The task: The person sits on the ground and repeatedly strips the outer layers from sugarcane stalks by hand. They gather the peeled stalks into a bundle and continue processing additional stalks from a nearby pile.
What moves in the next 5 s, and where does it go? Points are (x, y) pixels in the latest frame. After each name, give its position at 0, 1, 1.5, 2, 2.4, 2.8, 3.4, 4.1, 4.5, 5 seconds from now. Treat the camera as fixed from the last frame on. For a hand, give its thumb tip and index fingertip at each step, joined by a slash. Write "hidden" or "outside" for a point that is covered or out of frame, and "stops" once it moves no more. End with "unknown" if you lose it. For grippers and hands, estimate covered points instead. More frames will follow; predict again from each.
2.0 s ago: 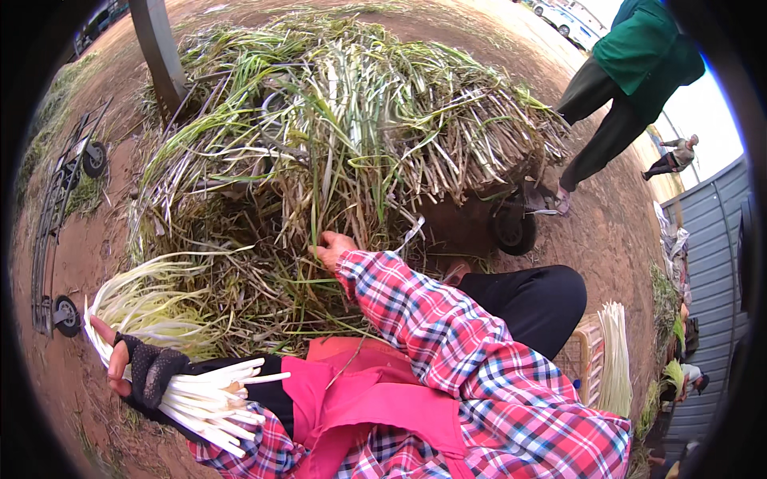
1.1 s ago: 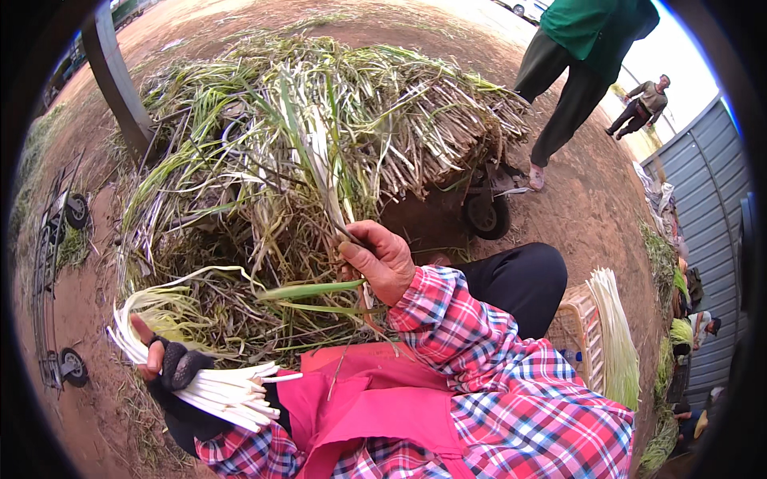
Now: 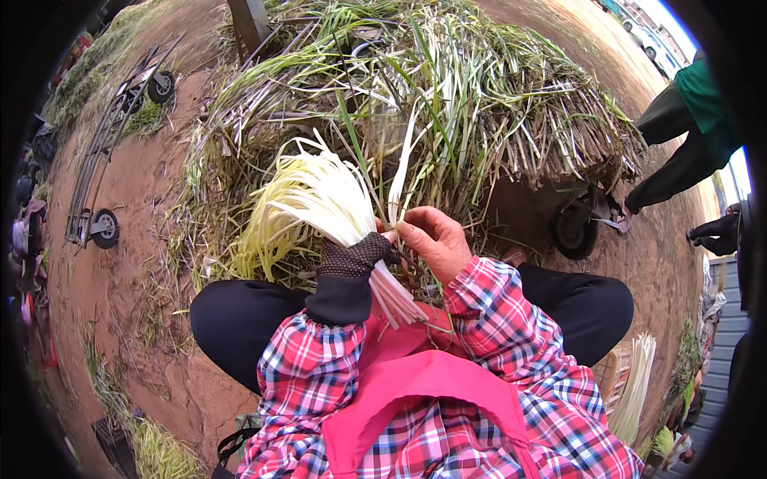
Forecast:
bundle of peeled white stalks: (338, 213) (329, 211) (311, 210) (320, 210) (273, 214) (317, 209) (174, 274) (235, 251) (245, 246) (253, 244)
leafy stalk: (397, 192) (442, 180) (473, 176) (356, 224) (309, 217) (354, 224) hidden hidden hidden hidden
thin green stalk: hidden hidden hidden hidden hidden hidden (439, 183) (472, 197) (431, 239) hidden
left hand: (386, 233)/(375, 224) (382, 233)/(363, 222) (366, 236)/(353, 220) (359, 226)/(361, 221) (307, 218)/(314, 213) (348, 227)/(351, 212) (140, 283)/(138, 219) (205, 236)/(213, 186) (221, 234)/(235, 181) (233, 234)/(247, 182)
right hand: (404, 229)/(402, 228) (441, 192)/(435, 196) (465, 181)/(467, 188) (415, 265)/(400, 264) (485, 227)/(485, 220) (394, 278)/(394, 278) (424, 206)/(430, 207) (479, 225)/(476, 218) (430, 309)/(423, 297) (460, 216)/(466, 213)

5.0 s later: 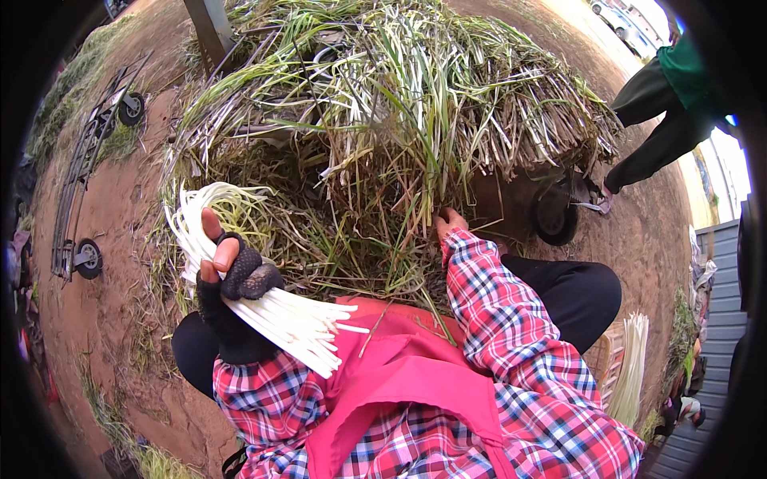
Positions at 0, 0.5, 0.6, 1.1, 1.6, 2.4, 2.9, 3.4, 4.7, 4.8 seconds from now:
bundle of peeled white stalks: (222, 269) (224, 263) (223, 264) (285, 231) (303, 231) (258, 229) (247, 235) (218, 242) (242, 259) (254, 260)
leafy stalk: (441, 186) (432, 198) (407, 220) (360, 256) (364, 252) (336, 243) (325, 245) (295, 242) (280, 245) hidden
left hand: (200, 262)/(210, 207) (233, 262)/(231, 239) (245, 264)/(239, 247) (338, 251)/(328, 237) (359, 257)/(349, 244) (322, 239)/(312, 238) (296, 242)/(287, 236) (263, 238)/(252, 230) (235, 245)/(251, 223) (245, 246)/(255, 222)
right hand: (435, 214)/(441, 210) (433, 225)/(429, 215) (410, 252)/(407, 240) (388, 291)/(381, 277) (376, 260)/(376, 248) (451, 251)/(458, 245) (447, 274)/(441, 276) (472, 229)/(474, 208) (431, 190)/(435, 190) (421, 190)/(428, 188)

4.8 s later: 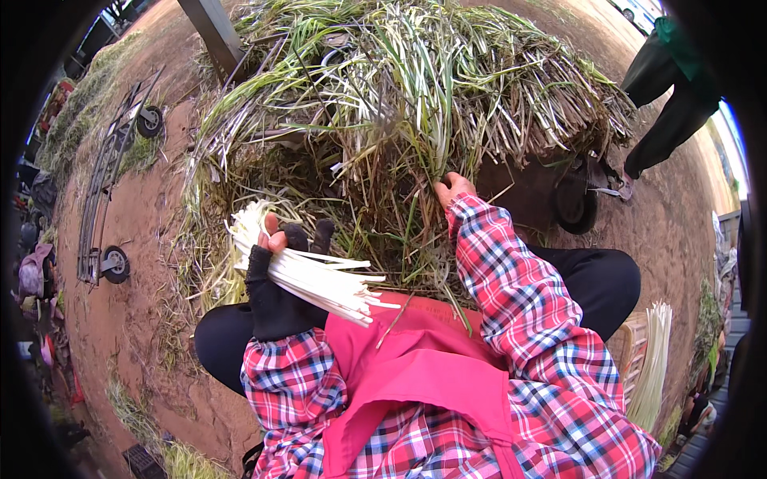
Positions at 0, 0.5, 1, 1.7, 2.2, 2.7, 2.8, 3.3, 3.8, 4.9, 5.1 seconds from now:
bundle of peeled white stalks: (270, 254) (253, 254) (277, 236) (290, 228) (278, 230) (295, 230) (294, 232) (224, 261) (248, 247) (354, 215) (361, 214)
leafy stalk: (440, 153) (464, 149) (367, 211) (344, 235) (330, 233) (344, 205) (336, 228) (286, 242) (300, 232) hidden hidden
left hand: (260, 241)/(270, 218) (238, 251)/(260, 204) (331, 248)/(319, 232) (339, 234)/(327, 229) (323, 231)/(312, 227) (331, 234)/(328, 221) (322, 232)/(327, 218) (230, 244)/(233, 241) (264, 238)/(268, 215) (392, 258)/(394, 231) (391, 251)/(395, 228)
right hand: (436, 183)/(443, 180) (477, 162)/(477, 156) (388, 255)/(384, 255) (409, 239)/(416, 243) (367, 265)/(371, 264) (400, 264)/(403, 266) (393, 271)/(398, 271) (488, 199)/(490, 200) (396, 246)/(389, 258) (380, 276)/(391, 257) (388, 275)/(382, 260)

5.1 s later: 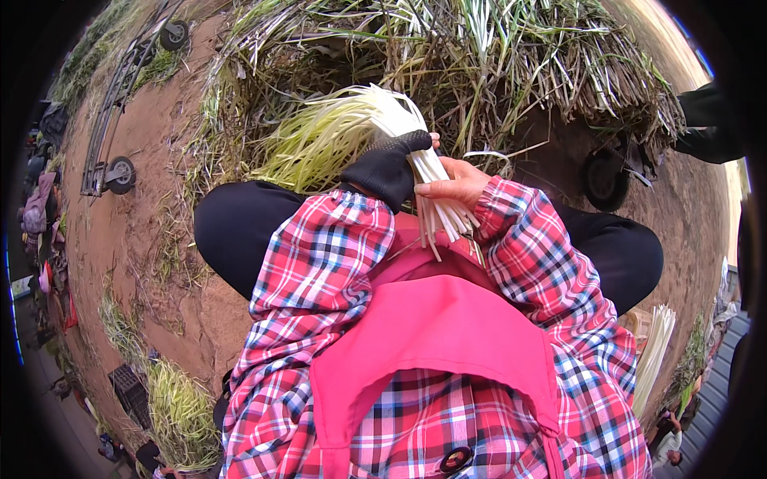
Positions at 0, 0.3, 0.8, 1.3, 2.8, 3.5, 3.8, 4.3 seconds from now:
bundle of peeled white stalks: (398, 120) (417, 128) (419, 131) (417, 131) (441, 128) (446, 147) stops
left hand: (424, 163)/(431, 143) (422, 157)/(430, 151) (440, 206)/(438, 186) (439, 209)/(433, 187) (450, 215)/(452, 220) (447, 222)/(440, 230) (311, 238)/(318, 244) (156, 211)/(143, 205)
right hand: (418, 186)/(410, 173) (443, 183)/(426, 173) (443, 183)/(425, 168) (439, 185)/(423, 173) (483, 193)/(469, 178) (483, 218)/(456, 220) (488, 219)/(461, 222) (469, 234)/(457, 203)

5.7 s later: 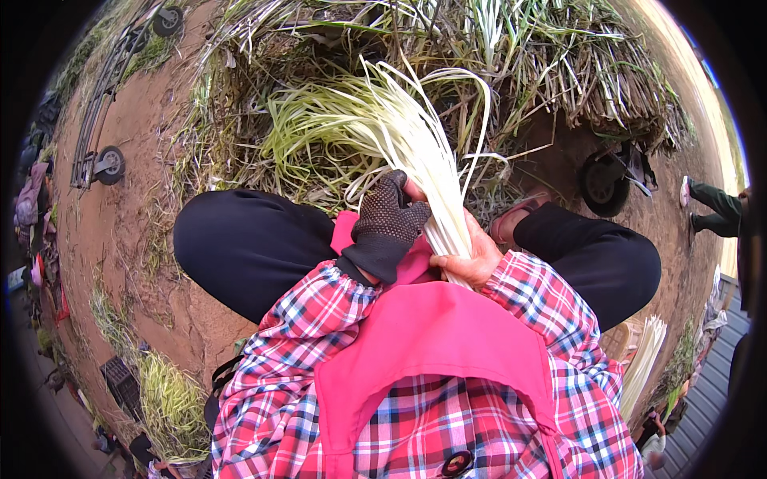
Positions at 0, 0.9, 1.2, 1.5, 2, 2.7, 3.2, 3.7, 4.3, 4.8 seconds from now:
bundle of peeled white stalks: (422, 158) (418, 163) (412, 163) (421, 166) (433, 171) (402, 161) (374, 167) (377, 169) (380, 169) (373, 169)
long white leaf strip: hidden hidden hidden hidden hidden hidden hidden hidden (417, 175) (443, 212)
left hand: (425, 204)/(415, 196) (425, 208)/(414, 200) (424, 206)/(411, 202) (420, 219)/(414, 212) (444, 257)/(434, 247) (413, 233)/(426, 230) (407, 228)/(419, 213) (413, 230)/(424, 212) (418, 232)/(424, 214) (409, 222)/(410, 205)
right hand: (435, 261)/(443, 200) (436, 261)/(435, 213) (433, 267)/(431, 214) (436, 261)/(439, 209) (448, 242)/(446, 203) (435, 261)/(440, 203) (414, 292)/(416, 218) (438, 204)/(431, 198) (411, 195)/(409, 195) (446, 243)/(445, 239)

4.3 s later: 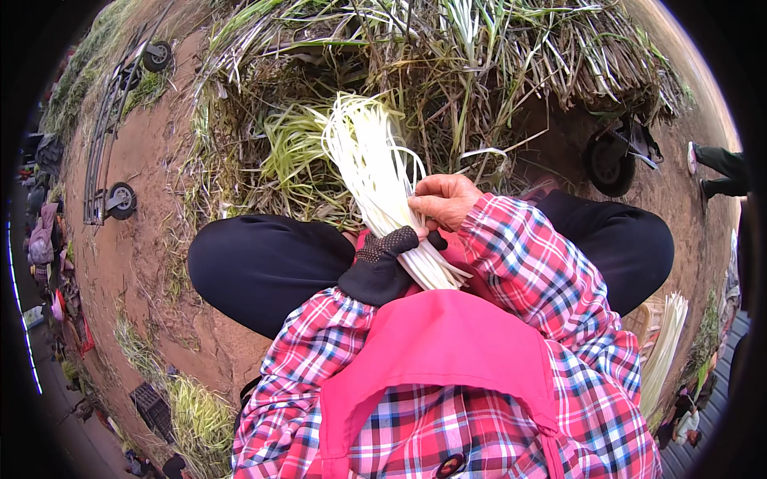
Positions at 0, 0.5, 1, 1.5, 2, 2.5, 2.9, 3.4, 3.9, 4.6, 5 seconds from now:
bundle of peeled white stalks: (376, 180) (370, 179) (371, 183) (374, 177) (375, 168) (378, 169) (384, 169) (380, 162) (378, 158) (301, 182) (92, 217)
long white leaf strip: (415, 180) (442, 213) (567, 218) (513, 270) hidden hidden hidden hidden hidden hidden hidden
left hand: (420, 236)/(425, 217) (411, 227)/(411, 210) (407, 228)/(406, 213) (417, 234)/(420, 201) (420, 238)/(423, 208) (421, 236)/(427, 217) (425, 212)/(434, 196) (404, 145)/(386, 122) (399, 129)/(375, 107) (291, 201)/(329, 160) (94, 234)/(86, 212)
right hand: (411, 200)/(409, 201) (448, 244)/(447, 240) (672, 211)/(660, 204) (503, 187)/(501, 182) (390, 189)/(390, 179) (417, 176)/(419, 177) (480, 166)/(478, 167) (544, 126)/(541, 134) (414, 236)/(420, 237) (478, 249)/(482, 248) (468, 240)/(466, 233)

